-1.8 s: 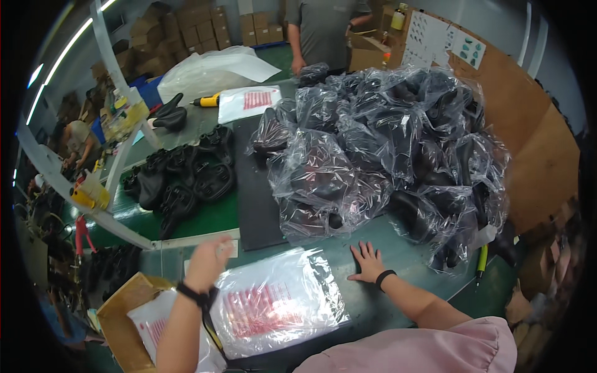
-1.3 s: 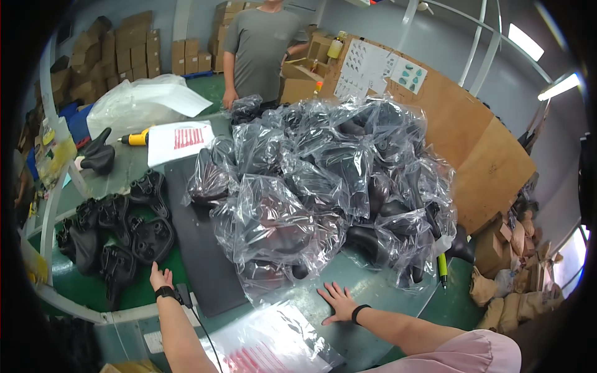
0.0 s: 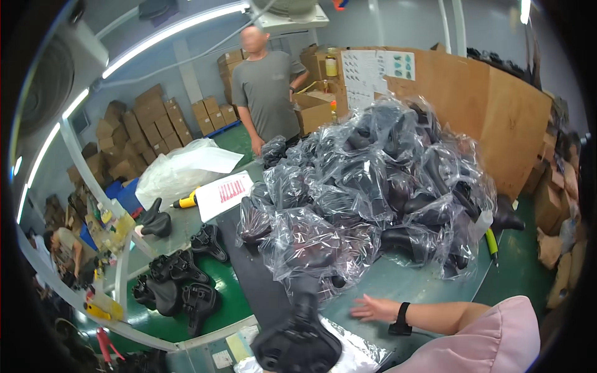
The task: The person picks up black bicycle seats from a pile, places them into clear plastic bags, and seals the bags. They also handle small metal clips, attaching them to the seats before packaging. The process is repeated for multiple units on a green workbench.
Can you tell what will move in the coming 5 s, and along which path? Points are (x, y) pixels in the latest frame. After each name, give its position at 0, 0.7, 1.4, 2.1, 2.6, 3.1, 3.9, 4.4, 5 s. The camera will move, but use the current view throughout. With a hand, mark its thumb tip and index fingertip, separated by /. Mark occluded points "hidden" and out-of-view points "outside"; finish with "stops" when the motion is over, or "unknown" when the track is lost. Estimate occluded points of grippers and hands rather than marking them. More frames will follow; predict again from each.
black bicycle seat: (298, 338) outside (375, 349) (407, 318) (406, 318) (406, 317) (334, 345) (332, 345) (336, 326)
clear plastic bag with red print: (350, 350) (350, 350) (350, 350) (350, 350) outside outside outside outside outside
left hand: (275, 365)/(274, 352) outside/(332, 361) outside/(329, 364) (357, 340)/(340, 335) (338, 342)/(334, 344) (305, 365)/(311, 362) (349, 368)/(346, 369) (343, 371)/outside outside
right hand: (362, 304)/(352, 306) outside (414, 359)/(394, 348) (423, 333)/(414, 335) (423, 334)/(413, 335) (421, 337)/(415, 334) (360, 361)/(349, 357) (361, 362)/(348, 353) (364, 349)/(356, 331)

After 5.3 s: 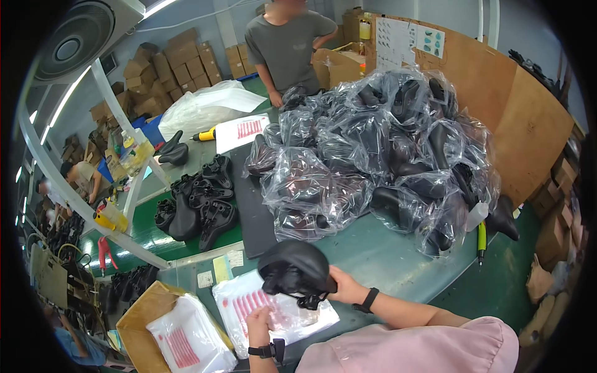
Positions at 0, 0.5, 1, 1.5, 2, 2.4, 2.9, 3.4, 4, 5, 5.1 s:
black bicycle seat: (297, 270) (293, 303) (299, 269) (376, 157) (475, 143) (475, 143) (475, 143) (475, 143) hidden hidden hidden
clear plastic bag with red print: (275, 310) (266, 309) (300, 261) (377, 177) (476, 142) (476, 142) (476, 142) (476, 142) hidden hidden hidden
metal nail clipper on key ring: hidden hidden hidden hidden hidden hidden hidden hidden (257, 114) (249, 234) (243, 235)
left hand: (266, 309)/(272, 311) (283, 309)/(284, 301) (360, 318)/(368, 309) (351, 317)/(360, 303) (323, 311)/(329, 317) (332, 324)/(335, 326) (341, 323)/(342, 323) (339, 322)/(341, 321) (315, 317)/(319, 315) (274, 292)/(280, 290) (268, 290)/(275, 287)
right hand: (322, 296)/(318, 271) (322, 310)/(308, 296) (319, 299)/(322, 279) (389, 182)/(382, 171) (367, 202)/(361, 201) (468, 186)/(485, 181) (437, 198)/(434, 197) (387, 144)/(382, 147) (303, 132)/(304, 128) (255, 231)/(256, 232) (253, 230)/(254, 231)

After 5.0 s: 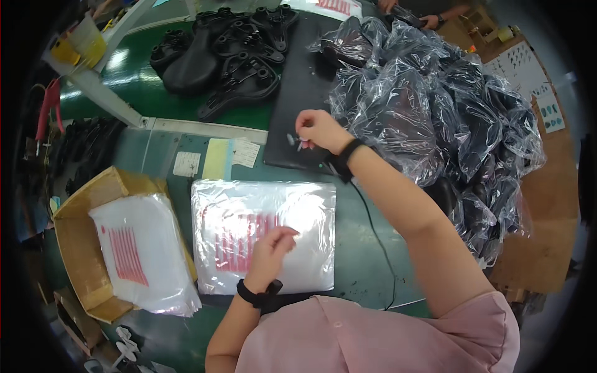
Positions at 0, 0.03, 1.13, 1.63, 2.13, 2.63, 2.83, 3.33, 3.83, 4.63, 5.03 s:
metal nail clipper on key ring: (299, 142) (297, 143) outside outside outside outside outside hidden hidden hidden hidden
left hand: (289, 238)/(296, 236) (285, 234)/(293, 231) (354, 355)/(357, 341) (347, 370)/(349, 365) outside/(346, 371) outside/(355, 371) outside outside outside outside outside
right hand: (299, 134)/(300, 135) (304, 135)/(305, 136) (360, 360)/(358, 343) (375, 370)/(370, 367) (356, 362)/(354, 358) outside outside outside outside outside outside

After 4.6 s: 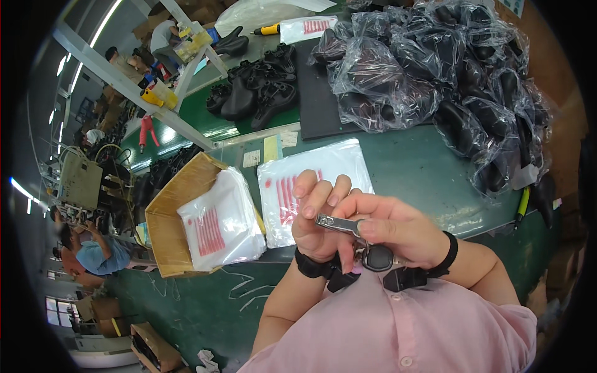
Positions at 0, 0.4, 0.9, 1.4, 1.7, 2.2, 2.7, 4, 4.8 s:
metal nail clipper on key ring: (347, 229) (345, 251) (345, 253) (346, 249) (347, 247) (346, 244) (347, 246) (345, 246) (341, 241)
left hand: (302, 217)/(299, 199) (300, 225)/(291, 210) (304, 232)/(292, 217) (300, 227)/(291, 219) (296, 221)/(292, 219) (293, 221)/(294, 224) (293, 224)/(292, 225) (295, 230)/(294, 238) (289, 231)/(294, 240)
right hand: (363, 228)/(333, 224) (357, 264)/(330, 241) (357, 272)/(332, 245) (361, 264)/(332, 241) (362, 262)/(333, 240) (361, 254)/(332, 237) (362, 258)/(332, 238) (365, 241)/(331, 244) (358, 231)/(331, 239)

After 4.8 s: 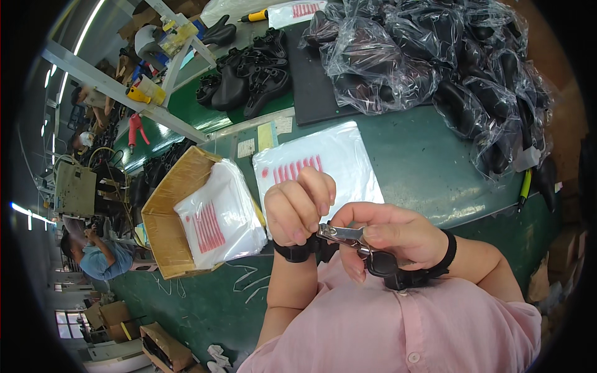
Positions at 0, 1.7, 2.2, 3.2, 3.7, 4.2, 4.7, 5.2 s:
metal nail clipper on key ring: (349, 239) (358, 213) (411, 221) (402, 160) (360, 153) (359, 166) (373, 190) (397, 210)
left hand: (291, 232)/(298, 240) (314, 227)/(315, 214) (382, 240)/(376, 231) (383, 165)/(372, 158) (341, 154)/(337, 152) (366, 179)/(353, 178) (377, 198)/(380, 202) (390, 218)/(393, 197)
right hand: (368, 227)/(337, 236) (339, 228)/(346, 203) (397, 238)/(397, 216) (396, 164)/(388, 160) (354, 158)/(350, 154) (365, 169)/(360, 159) (383, 189)/(375, 176) (403, 206)/(377, 181)

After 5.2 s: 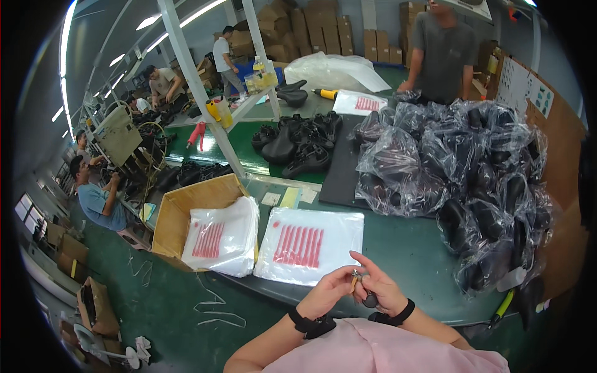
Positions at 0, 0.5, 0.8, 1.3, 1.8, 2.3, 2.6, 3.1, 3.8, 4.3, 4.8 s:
black bicycle seat: (309, 159) (309, 159) (309, 159) (309, 159) (309, 159) (309, 159) (309, 159) (311, 161) (377, 223) (401, 262) (401, 263)
metal nail clipper on key ring: (360, 281) (352, 279) (348, 289) (355, 303) (327, 288) hidden hidden hidden hidden hidden hidden
left hand: (352, 284)/(361, 271) (353, 277)/(355, 276) (353, 278)/(354, 282) (345, 282)/(349, 285) (337, 293)/(326, 272) (285, 361)/(288, 358) (278, 341)/(282, 339) (265, 336)/(266, 336) (273, 325)/(270, 326) (353, 260)/(341, 244) (351, 256)/(349, 257)
right hand: (364, 277)/(354, 255) (353, 288)/(351, 260) (354, 293)/(347, 265) (347, 293)/(340, 267) (330, 276)/(317, 279) (356, 226)/(349, 230) (304, 181)/(303, 184) (297, 173)/(298, 177) (392, 247)/(395, 237) (405, 287)/(400, 287) (401, 287)/(397, 286)

